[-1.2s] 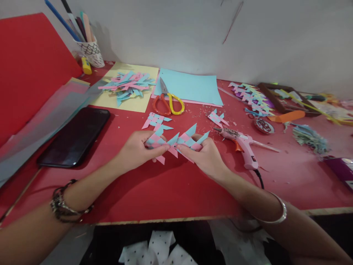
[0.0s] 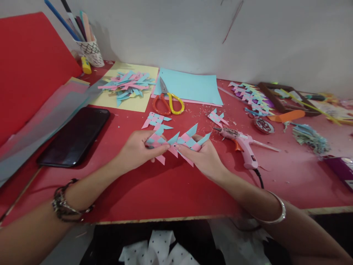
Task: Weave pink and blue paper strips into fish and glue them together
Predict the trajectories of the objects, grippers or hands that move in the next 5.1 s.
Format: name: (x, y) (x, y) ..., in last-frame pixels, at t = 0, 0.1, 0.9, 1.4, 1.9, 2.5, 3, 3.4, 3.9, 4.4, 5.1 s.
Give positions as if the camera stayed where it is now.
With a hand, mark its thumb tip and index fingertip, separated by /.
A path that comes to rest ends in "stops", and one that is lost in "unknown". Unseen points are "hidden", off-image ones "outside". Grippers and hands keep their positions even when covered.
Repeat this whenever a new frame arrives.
pink and blue woven paper fish: (159, 143) (160, 143) (160, 143) (158, 142) (158, 142) (157, 141) (157, 142) (157, 142) (157, 142) (158, 135) (157, 135)

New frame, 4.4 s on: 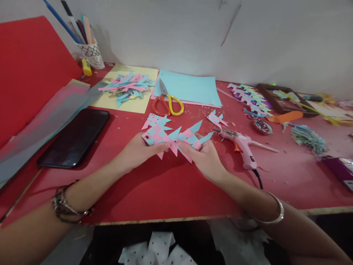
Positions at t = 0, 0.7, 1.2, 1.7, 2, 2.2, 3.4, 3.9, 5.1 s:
pink and blue woven paper fish: (158, 136) (157, 136) (156, 136) (156, 136) (156, 136) (156, 136) (174, 117) (169, 121) (156, 135)
pink and blue woven paper fish: (189, 140) (188, 140) (187, 141) (187, 141) (187, 142) (186, 142) (201, 131) (199, 133) (186, 141)
left hand: (173, 144)/(165, 149) (170, 144)/(162, 148) (169, 144)/(163, 149) (170, 143)/(162, 148) (169, 140)/(161, 147) (170, 141)/(157, 149) (158, 131)/(152, 133) (155, 122)/(149, 139) (171, 140)/(162, 146)
right hand: (178, 143)/(178, 144) (176, 143)/(177, 142) (177, 144)/(177, 142) (174, 146)/(177, 146) (175, 145)/(176, 143) (175, 146)/(176, 146) (192, 132)/(193, 135) (188, 135)/(190, 140) (176, 147)/(176, 143)

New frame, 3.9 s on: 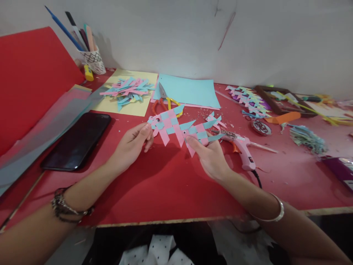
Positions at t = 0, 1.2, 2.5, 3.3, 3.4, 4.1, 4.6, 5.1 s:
pink and blue woven paper fish: (168, 124) (155, 138) (163, 127) (155, 136) (156, 136) (164, 126) (164, 126) (157, 133)
pink and blue woven paper fish: (197, 135) (185, 143) (193, 138) (188, 142) (188, 142) (194, 136) (194, 136) (188, 140)
left hand: (154, 125)/(148, 141) (170, 142)/(162, 148) (158, 141)/(160, 135) (164, 144)/(165, 148) (163, 144)/(164, 149) (140, 118)/(139, 125) (138, 118)/(137, 133) (165, 149)/(161, 152)
right hand: (186, 137)/(188, 142) (175, 149)/(175, 145) (182, 142)/(185, 147) (176, 147)/(175, 144) (176, 147)/(175, 144) (183, 141)/(184, 144) (184, 140)/(184, 144) (178, 145)/(178, 146)

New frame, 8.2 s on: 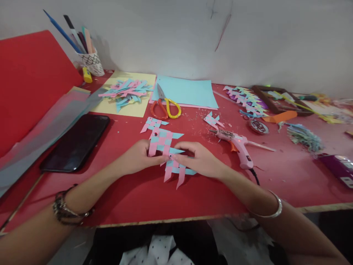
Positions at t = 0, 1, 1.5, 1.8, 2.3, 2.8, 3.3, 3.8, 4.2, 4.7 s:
left hand: (170, 157)/(164, 162) (170, 154)/(165, 157) (170, 152)/(163, 157) (170, 152)/(163, 157) (171, 153)/(165, 157) (170, 149)/(160, 157) (168, 151)/(166, 157) (168, 153)/(158, 159) stops
right hand: (173, 155)/(174, 157) (173, 152)/(180, 162) (171, 154)/(172, 156) (170, 157)/(171, 156) (174, 149)/(173, 157) (174, 152)/(170, 152) (174, 153)/(170, 156) stops

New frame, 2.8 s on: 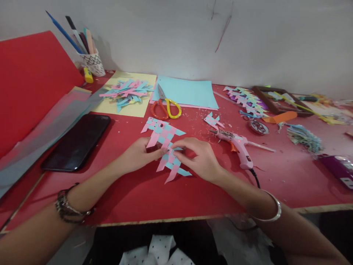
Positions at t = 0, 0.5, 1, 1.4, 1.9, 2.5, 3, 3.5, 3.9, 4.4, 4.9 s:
pink and blue woven paper fish: (163, 135) (162, 136) (163, 137) (162, 137) (162, 137) (154, 127) (157, 132) (166, 141) (167, 140) (168, 140) (163, 138)
pink and blue woven paper fish: (173, 160) (171, 162) (173, 162) (172, 161) (172, 162) (166, 148) (172, 152) (174, 167) (174, 167) (176, 164) (176, 161)
left hand: (170, 149)/(160, 157) (168, 150)/(166, 156) (169, 153)/(158, 159) (168, 151)/(158, 159) (168, 151)/(157, 160) (161, 137)/(151, 145) (167, 146)/(158, 154) (171, 156)/(166, 160) (172, 156)/(166, 160) (170, 152)/(161, 158) (171, 155)/(171, 152)
right hand: (174, 152)/(170, 152) (174, 153)/(170, 156) (175, 152)/(171, 155) (176, 155)/(170, 157) (176, 153)/(172, 157) (179, 148)/(189, 157) (180, 144)/(179, 140) (171, 155)/(175, 161) (174, 155)/(179, 162) (177, 155)/(183, 162) (173, 152)/(173, 156)

